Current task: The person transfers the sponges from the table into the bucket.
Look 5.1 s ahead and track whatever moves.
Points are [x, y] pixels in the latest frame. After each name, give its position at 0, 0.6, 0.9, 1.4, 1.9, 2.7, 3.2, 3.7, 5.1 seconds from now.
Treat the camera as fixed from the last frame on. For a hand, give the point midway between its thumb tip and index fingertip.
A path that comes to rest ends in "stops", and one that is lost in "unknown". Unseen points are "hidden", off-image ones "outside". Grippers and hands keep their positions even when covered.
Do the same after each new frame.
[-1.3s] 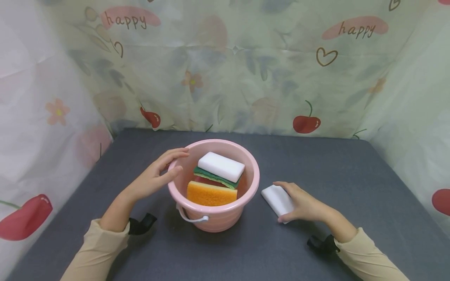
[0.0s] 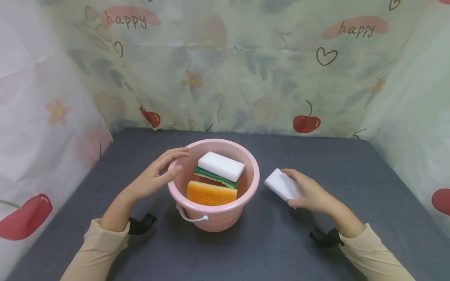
white rectangular sponge: [285, 187] [287, 171] [286, 165] [285, 155] [280, 150] [262, 146] [250, 150] [236, 156] hidden
right hand: [282, 183] [286, 171] [286, 168] [285, 159] [282, 155] [266, 153] [255, 157] [242, 164] unknown

